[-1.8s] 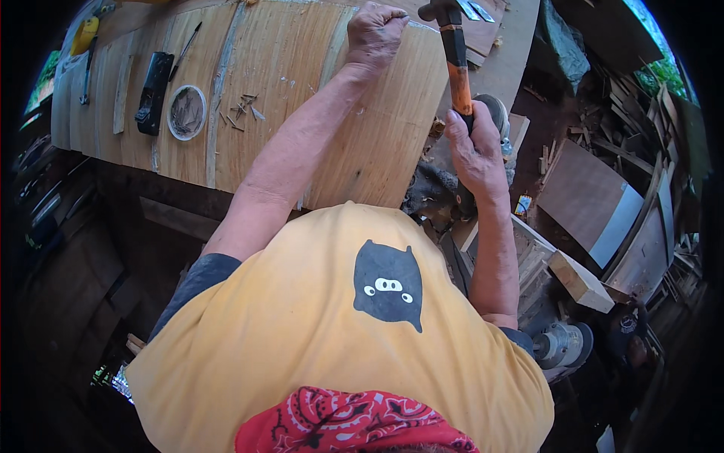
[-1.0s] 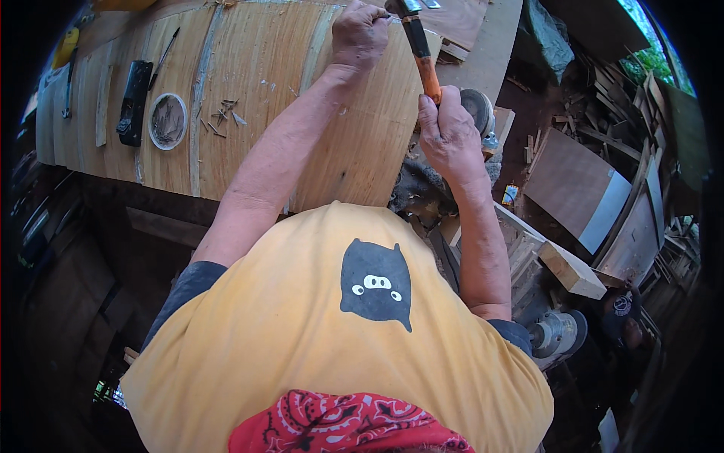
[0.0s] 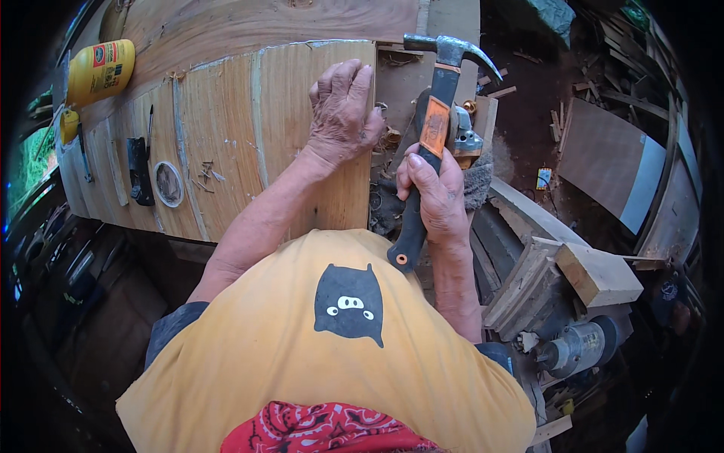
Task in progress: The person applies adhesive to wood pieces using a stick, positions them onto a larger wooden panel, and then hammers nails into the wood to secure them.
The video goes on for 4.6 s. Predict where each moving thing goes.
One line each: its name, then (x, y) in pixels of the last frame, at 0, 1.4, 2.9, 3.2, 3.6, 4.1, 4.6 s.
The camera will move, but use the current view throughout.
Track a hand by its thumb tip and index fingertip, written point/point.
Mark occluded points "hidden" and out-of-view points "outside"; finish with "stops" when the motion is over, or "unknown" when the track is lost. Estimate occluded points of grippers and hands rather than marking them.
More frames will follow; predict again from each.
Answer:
claw hammer with orange and black handle: (434, 127) (399, 99) (390, 70) (359, 73) (367, 72) (389, 72) (383, 94)
left hand: (375, 111)/(370, 66) (379, 120)/(356, 83) (348, 91)/(348, 81) (346, 90)/(346, 81) (344, 91)/(344, 82) (336, 90)/(337, 84) (330, 90)/(332, 85)
right hand: (413, 153)/(409, 153) (395, 146)/(410, 135) (366, 108)/(381, 116) (357, 112)/(372, 125) (363, 104)/(376, 117) (370, 126)/(383, 122) (355, 127)/(373, 134)

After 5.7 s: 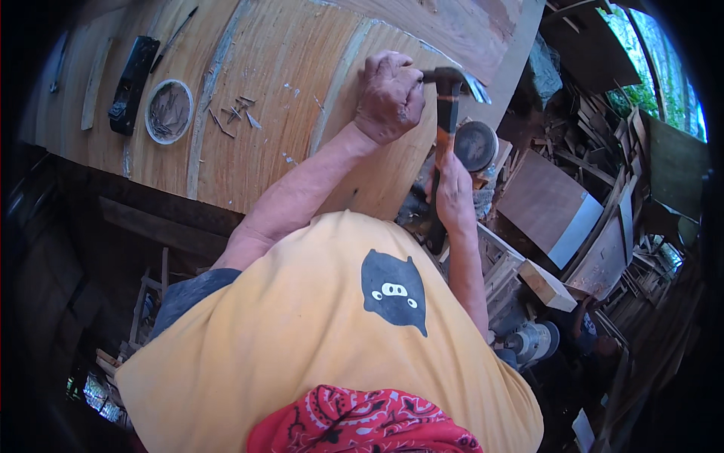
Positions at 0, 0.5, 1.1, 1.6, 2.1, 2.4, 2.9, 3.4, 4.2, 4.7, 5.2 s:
claw hammer with orange and black handle: (445, 140) (429, 182) (424, 189) (424, 189) (425, 188) (425, 187) (429, 185) (430, 177) (479, 97) (465, 102) (438, 163)
left hand: (414, 83)/(415, 68) (426, 74)/(412, 30) (454, 95)/(455, 63) (453, 100)/(459, 69) (450, 92)/(457, 61) (423, 81)/(419, 44) (445, 86)/(449, 54) (373, 72)/(372, 45) (402, 105)/(397, 77) (403, 105)/(399, 76) (333, 131)/(329, 128)
right hand: (449, 157)/(434, 173) (430, 202)/(421, 215) (416, 209)/(419, 217) (413, 211)/(420, 218) (413, 211)/(419, 215) (412, 210)/(418, 213) (416, 209)/(421, 213) (422, 198)/(423, 206) (466, 122)/(460, 135) (456, 116)/(458, 132) (422, 185)/(432, 189)

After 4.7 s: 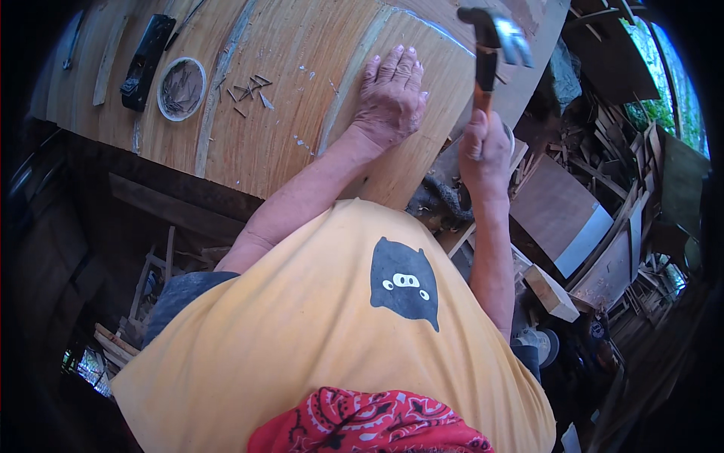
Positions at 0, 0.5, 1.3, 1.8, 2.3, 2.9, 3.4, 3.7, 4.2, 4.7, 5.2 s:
claw hammer with orange and black handle: (483, 97) (452, 158) (437, 198) (423, 207) (419, 204) (414, 208) (416, 210) (420, 209) (407, 187) (392, 168) (390, 153)
small metal nail: hidden hidden hidden hidden hidden hidden (312, 78) (318, 73) (358, 84) (360, 88) (359, 90)
left hand: (421, 96)/(417, 66) (347, 117)/(343, 113) (260, 61)/(253, 58) (266, 59)/(266, 46) (272, 60)/(267, 52) (266, 69)/(265, 65) (311, 71)/(321, 64) (320, 67)/(326, 61) (357, 76)/(358, 71) (355, 77)/(358, 76) (357, 79)/(358, 81)
right hand: (473, 110)/(474, 127) (434, 178)/(444, 184) (420, 223)/(423, 221) (399, 229)/(404, 228) (390, 225)/(394, 217) (387, 228)/(392, 225) (393, 229)/(399, 228) (398, 229)/(403, 230) (389, 216)/(394, 214) (377, 199)/(388, 195) (376, 182)/(389, 182)

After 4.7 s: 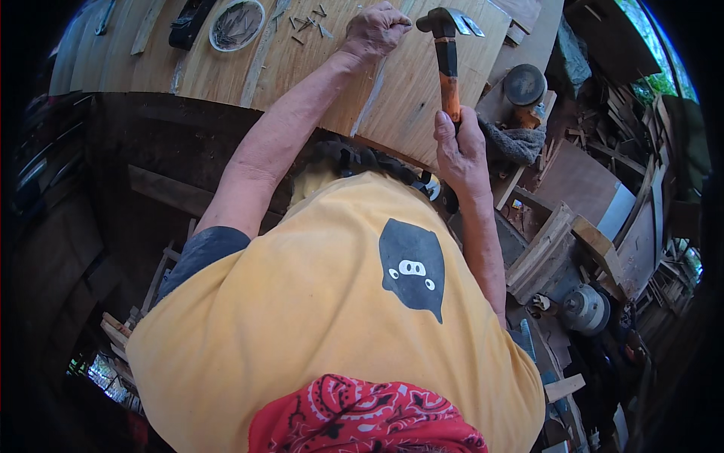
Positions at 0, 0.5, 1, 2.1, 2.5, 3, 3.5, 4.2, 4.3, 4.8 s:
claw hammer with orange and black handle: (449, 86) (445, 75) (452, 76) (480, 143) (454, 82) (447, 80) (505, 174) (454, 88) (468, 85) (487, 79)
left hand: (402, 24)/(405, 24) (404, 26)/(405, 28) (404, 24)/(401, 27) (405, 36)/(406, 20) (404, 30)/(405, 31) (404, 28)/(406, 28) (445, 170)/(450, 153) (452, 161)/(468, 152) (448, 162)/(468, 154) (447, 164)/(465, 160)
right hand: (438, 115)/(446, 117) (435, 101)/(445, 107) (447, 99)/(453, 112) (467, 155)/(458, 159) (443, 109)/(452, 117) (441, 104)/(455, 113) (491, 186)/(484, 180) (445, 120)/(453, 121) (449, 113)/(456, 114) (464, 103)/(473, 102)

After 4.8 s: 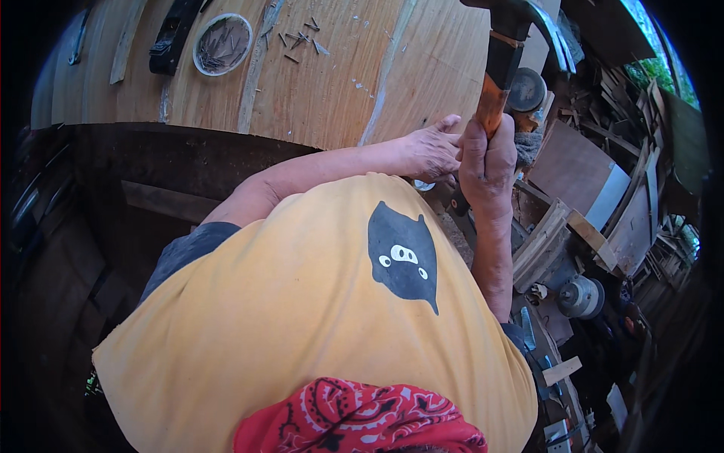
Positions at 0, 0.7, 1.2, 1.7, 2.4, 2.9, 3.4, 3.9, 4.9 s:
claw hammer with orange and black handle: (492, 100) (464, 108) (448, 100) (447, 101) (500, 199) (498, 199) (497, 194) (504, 195) (514, 200)
gray rag: (526, 147) (526, 147) (526, 147) (526, 147) (522, 146) (529, 159) (526, 157) (529, 169) (538, 181)
left hand: (448, 172)/(465, 166) (405, 43)/(410, 39) (402, 41)/(405, 42) (398, 39)/(401, 37) (489, 136)/(493, 131) (515, 141)/(519, 135) (523, 131)/(520, 134) (525, 130)/(526, 129) (504, 134)/(511, 119)
right hand: (468, 126)/(477, 123) (454, 130)/(457, 133) (442, 123)/(450, 128) (441, 119)/(453, 128) (499, 207)/(479, 206) (499, 208)/(485, 213) (495, 199)/(482, 206) (503, 200)/(490, 204) (510, 215)/(495, 216)

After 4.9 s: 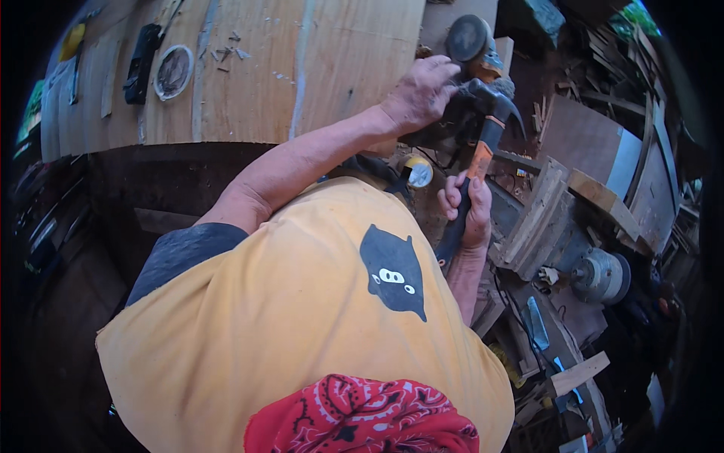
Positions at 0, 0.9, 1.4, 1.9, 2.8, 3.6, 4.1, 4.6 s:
claw hammer with orange and black handle: (481, 160) (384, 45) (364, 58) (361, 30) (413, 32) (396, 48) (373, 43) (368, 68)
left hand: (452, 88)/(455, 69) (370, 97)/(360, 67) (368, 97)/(361, 69) (369, 98)/(359, 68) (369, 98)/(361, 69) (370, 99)/(361, 69) (273, 100)/(269, 96) (239, 50)/(237, 47)
right hand: (479, 179)/(461, 183) (373, 58)/(376, 85) (360, 62)/(368, 95) (371, 44)/(369, 72) (418, 44)/(387, 60) (387, 56)/(394, 81) (380, 57)/(385, 83) (367, 74)/(384, 96)

